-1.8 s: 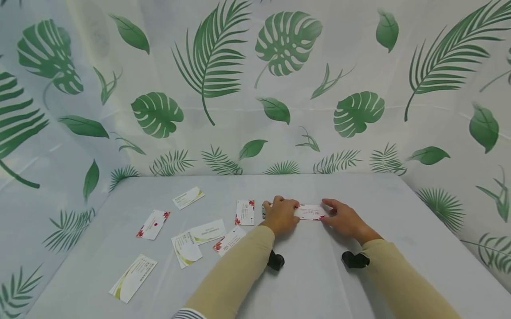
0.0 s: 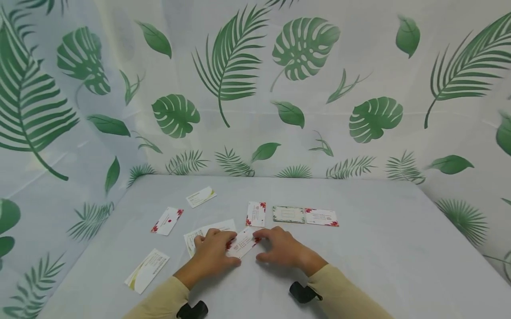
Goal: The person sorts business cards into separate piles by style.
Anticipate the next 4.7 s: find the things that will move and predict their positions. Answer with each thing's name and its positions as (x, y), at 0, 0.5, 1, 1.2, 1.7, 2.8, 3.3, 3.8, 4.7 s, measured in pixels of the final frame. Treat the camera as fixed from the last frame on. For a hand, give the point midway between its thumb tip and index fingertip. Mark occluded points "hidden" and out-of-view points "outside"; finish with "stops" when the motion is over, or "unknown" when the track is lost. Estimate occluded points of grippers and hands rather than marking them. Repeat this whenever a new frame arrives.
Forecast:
white business card with red flowers: (243, 242) (245, 248) (246, 251) (245, 253) (257, 249) (322, 219) stops
left hand: (248, 248) (246, 249) (245, 252) (245, 251) (254, 246) (316, 218) (319, 214) (318, 214) (315, 216)
right hand: (263, 245) (269, 258) (268, 248) (268, 249) (281, 244) (341, 219) (344, 216) (343, 217) (340, 213)

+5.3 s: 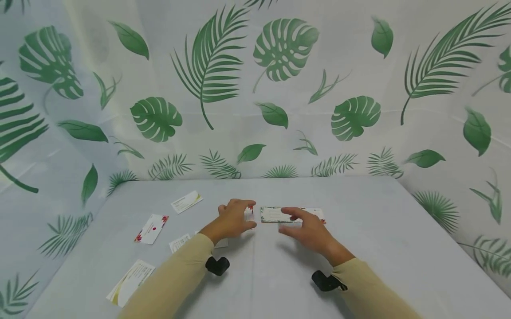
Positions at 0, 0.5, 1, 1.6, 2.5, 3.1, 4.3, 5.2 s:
white business card with red flowers: (249, 211) (244, 215) (248, 227) (254, 242) (254, 245) (255, 246) (295, 217) (310, 214)
left hand: (266, 214) (251, 222) (256, 242) (257, 242) (252, 245) (253, 244) (291, 214) (306, 212)
right hand: (289, 218) (256, 231) (266, 235) (274, 238) (274, 240) (276, 240) (318, 214) (331, 212)

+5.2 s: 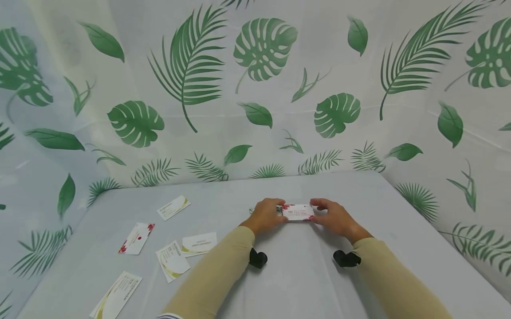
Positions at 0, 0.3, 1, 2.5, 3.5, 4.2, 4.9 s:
red floral business card with round logo: (137, 238) (137, 238) (137, 238) (137, 238) (136, 236) (152, 231) (169, 229)
left hand: (294, 210) (294, 211) (294, 212) (211, 223) (138, 239) (161, 244) (174, 237)
right hand: (318, 209) (318, 210) (316, 211) (242, 224) (201, 233) (202, 233) (194, 237)

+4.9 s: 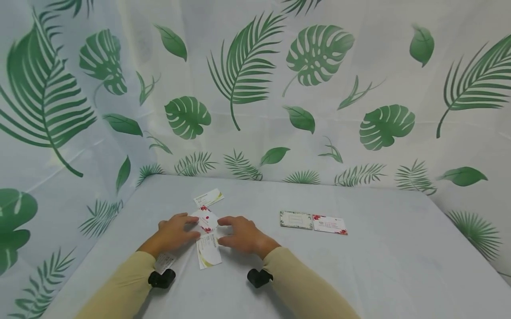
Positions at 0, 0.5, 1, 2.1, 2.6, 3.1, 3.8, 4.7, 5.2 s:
red floral business card with round logo: (205, 219) (219, 217) (224, 216) (224, 215) (224, 214) (221, 210) (215, 210) (224, 214) (224, 213)
left hand: (208, 227) (223, 228) (223, 213) (222, 213) (223, 214) (223, 209) (217, 206) (222, 214) (222, 214)
right hand: (227, 231) (237, 223) (244, 217) (244, 216) (244, 214) (243, 211) (235, 218) (244, 211) (243, 211)

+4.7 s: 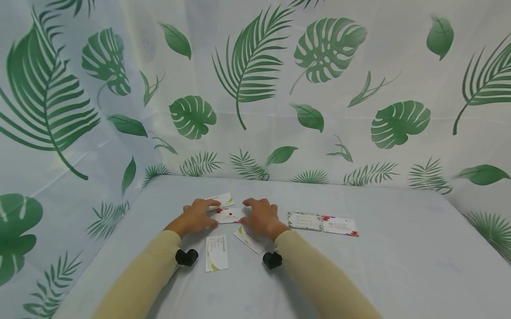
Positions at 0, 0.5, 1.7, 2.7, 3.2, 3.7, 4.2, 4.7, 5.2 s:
red floral business card with round logo: (230, 215) (230, 214) (276, 210) (345, 224) stops
left hand: (228, 215) (228, 215) (272, 210) (338, 225) (339, 225) (337, 224) (330, 225) (286, 226) (260, 233)
right hand: (250, 212) (250, 212) (294, 207) (362, 224) (363, 226) (360, 225) (354, 219) (315, 227) (277, 247)

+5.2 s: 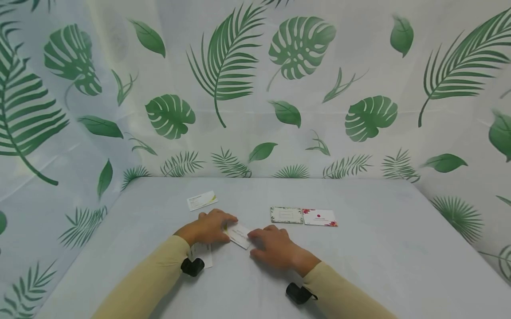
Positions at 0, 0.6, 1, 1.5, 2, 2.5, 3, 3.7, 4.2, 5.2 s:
white business card with yellow curve: (239, 235) (243, 233) (243, 231) (252, 213) (252, 214) (252, 213) (252, 213) (252, 213) (252, 213) hidden
white business card with yellow curve: (204, 255) (204, 255) (204, 255) (204, 255) (204, 255) (204, 255) (198, 254) (228, 260) (232, 250) (251, 212)
left hand: (243, 230) (243, 229) (242, 228) (250, 212) (251, 212) (239, 211) (213, 243) (224, 255) (230, 246) (251, 211)
right hand: (259, 242) (263, 235) (264, 231) (271, 214) (272, 213) (261, 216) (218, 274) (251, 256) (256, 247) (272, 213)

